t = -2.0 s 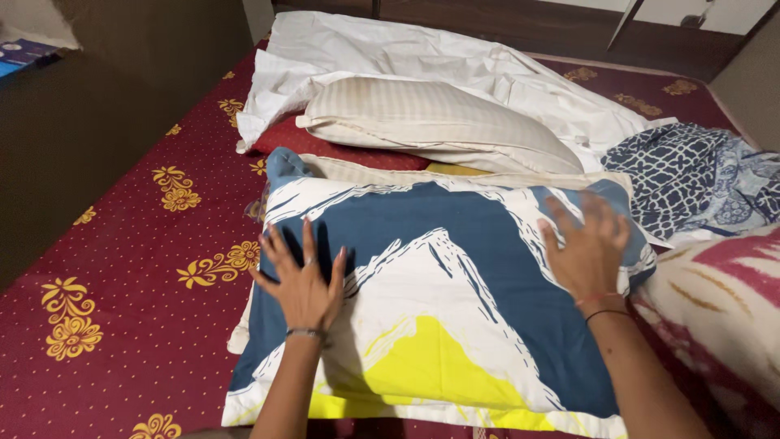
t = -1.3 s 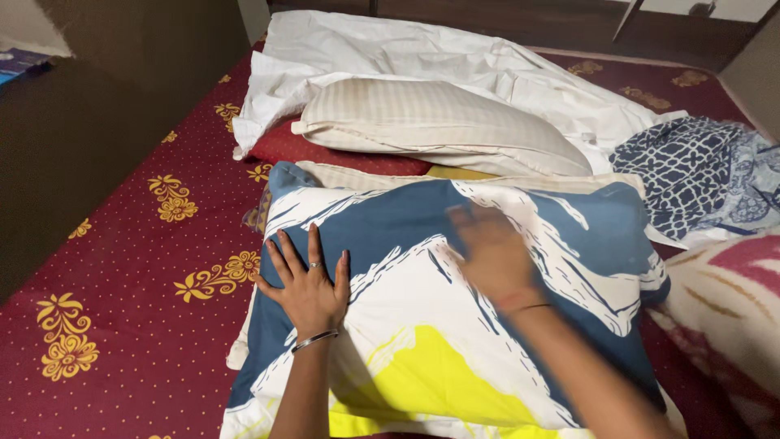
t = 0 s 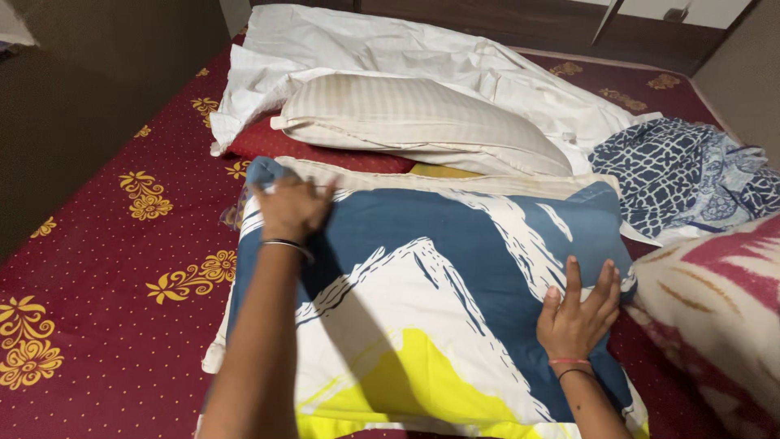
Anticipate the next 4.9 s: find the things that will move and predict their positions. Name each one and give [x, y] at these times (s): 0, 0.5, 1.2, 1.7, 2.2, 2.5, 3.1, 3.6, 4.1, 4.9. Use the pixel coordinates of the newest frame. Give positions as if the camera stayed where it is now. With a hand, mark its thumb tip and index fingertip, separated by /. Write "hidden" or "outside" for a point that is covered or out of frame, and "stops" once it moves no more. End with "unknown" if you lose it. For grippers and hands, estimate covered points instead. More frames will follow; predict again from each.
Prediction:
left hand: [332, 181]/[310, 189] [286, 178]/[281, 181] [241, 204]/[252, 218] [210, 208]/[205, 219] [330, 248]/[295, 221] [354, 266]/[330, 230] stops
right hand: [554, 287]/[571, 259] [557, 290]/[574, 263] [558, 289]/[572, 261] [563, 292]/[581, 263] [558, 286]/[576, 257] [652, 303]/[654, 283] [668, 304]/[661, 311] [659, 288]/[656, 276] [625, 270]/[609, 271] [677, 175]/[679, 180]

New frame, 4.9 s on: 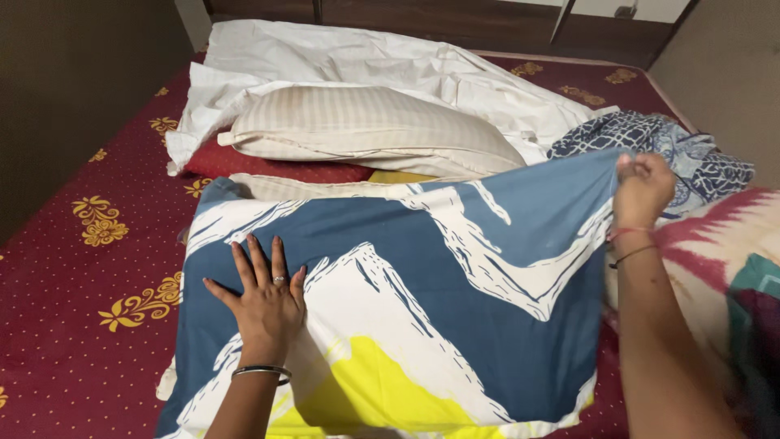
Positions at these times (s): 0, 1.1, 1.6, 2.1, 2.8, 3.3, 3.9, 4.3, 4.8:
blue, white and yellow patterned pillow: [380, 301] [372, 309] [375, 301] [376, 317] [379, 299] [379, 299] [385, 274] [386, 280] [383, 288]
left hand: [301, 271]/[275, 238] [300, 269]/[273, 236] [299, 268]/[272, 234] [290, 342]/[270, 325] [350, 412]/[347, 415] [309, 414]/[329, 409] [302, 377]/[324, 386] [348, 436]/outside [413, 414]/[421, 395]
right hand: [616, 165]/[618, 170] [598, 343]/[608, 332] [583, 380]/[610, 368] [493, 327]/[526, 307] [489, 322]/[522, 299] [489, 320]/[520, 295] [489, 271]/[521, 260] [486, 283]/[517, 268] [483, 290]/[513, 275]

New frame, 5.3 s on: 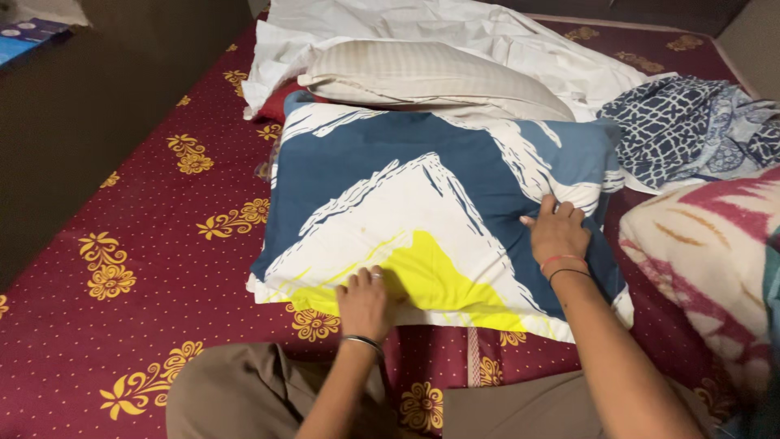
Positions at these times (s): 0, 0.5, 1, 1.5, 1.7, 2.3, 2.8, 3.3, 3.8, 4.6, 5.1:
left hand: [396, 299]/[374, 270] [371, 297]/[372, 294] [260, 267]/[258, 259] [260, 277]/[260, 273] [271, 289]/[268, 282] [274, 250]/[258, 252] [296, 249]/[264, 233] [390, 277]/[350, 231] [391, 278]/[350, 232] [411, 230]/[369, 194] [416, 217]/[380, 182]
right hand: [522, 218]/[550, 204] [523, 219]/[552, 205] [523, 220]/[552, 207] [522, 218]/[553, 206] [523, 218]/[554, 207] [522, 220]/[551, 211] [523, 221]/[551, 209] [449, 290]/[454, 280] [512, 245]/[522, 245] [596, 210]/[608, 217] [613, 160]/[619, 169]

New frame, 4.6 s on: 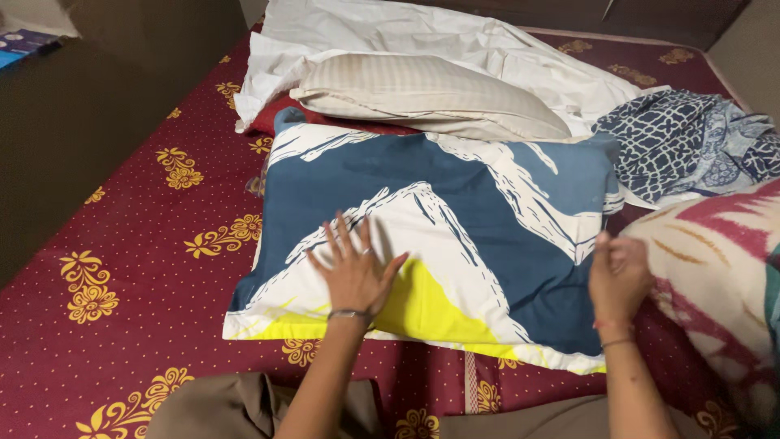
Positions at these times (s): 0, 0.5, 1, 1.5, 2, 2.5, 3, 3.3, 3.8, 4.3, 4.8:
left hand: [406, 257]/[362, 217] [411, 243]/[374, 205] [414, 244]/[376, 206] [417, 250]/[380, 209] [408, 249]/[376, 212] [423, 302]/[407, 265] [403, 340]/[412, 325] [412, 343]/[412, 328] [412, 287]/[387, 247] [391, 293]/[381, 258] [332, 312]/[343, 330]
right hand: [599, 238]/[610, 246] [614, 186]/[620, 195] [571, 268]/[599, 267] [570, 313]/[594, 319] [587, 346]/[604, 343] [556, 364]/[573, 382] [533, 349]/[553, 360] [529, 342]/[554, 356] [525, 319]/[532, 317] [558, 271]/[595, 256] [554, 269]/[595, 266]

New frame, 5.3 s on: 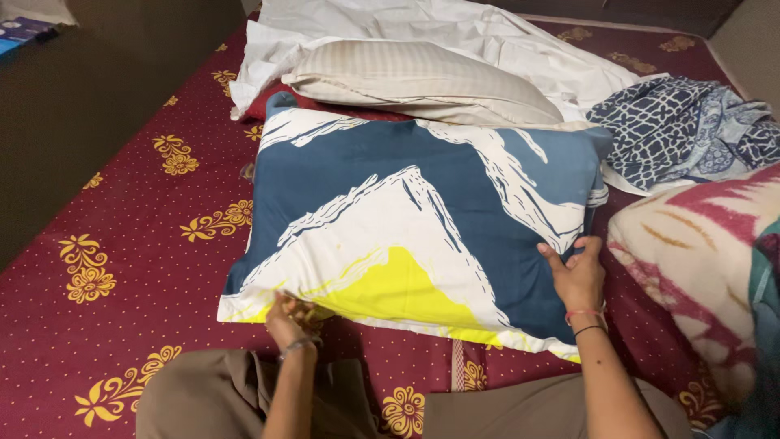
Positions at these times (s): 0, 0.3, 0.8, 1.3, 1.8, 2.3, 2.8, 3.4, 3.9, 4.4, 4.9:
left hand: [274, 293]/[291, 298] [266, 290]/[277, 299] [328, 266]/[300, 252] [392, 266]/[352, 238] stops
right hand: [539, 250]/[579, 248] [539, 251]/[579, 250] [543, 250]/[581, 250] [427, 297]/[419, 273] [579, 244]/[616, 237] [614, 252]/[644, 260] [615, 231]/[612, 231] [635, 215]/[638, 216] [604, 206]/[603, 208] [574, 233]/[598, 227] [565, 279]/[574, 282]

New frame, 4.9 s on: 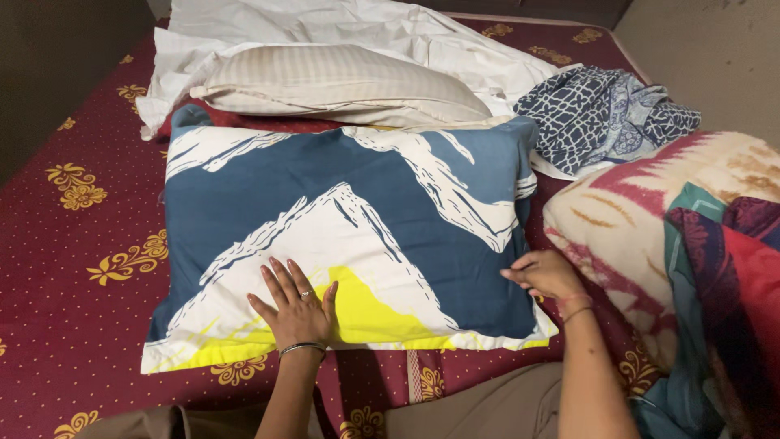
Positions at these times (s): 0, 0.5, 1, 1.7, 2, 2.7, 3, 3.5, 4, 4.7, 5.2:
blue, white and yellow patterned pillow: [349, 243] [349, 243] [353, 241] [352, 241] [348, 250] [342, 281] [339, 298] [342, 292] [347, 289] [348, 293] [347, 315]
left hand: [331, 285]/[287, 260] [331, 286]/[286, 261] [359, 219]/[329, 185] [305, 140]/[281, 140] [270, 151]/[262, 168] [230, 214]/[221, 227] [235, 217]/[223, 219] [239, 225]/[225, 228] [193, 197]/[167, 170] [0, 177]/outside [288, 260]/[261, 256]
right hand: [504, 273]/[513, 274] [544, 231]/[562, 222] [484, 223]/[516, 195] [495, 241]/[506, 217] [504, 222]/[518, 193] [631, 194]/[658, 180] [617, 205]/[617, 204] [675, 187]/[692, 197] [453, 259]/[466, 229] [466, 268]/[487, 263] [457, 216]/[457, 216]

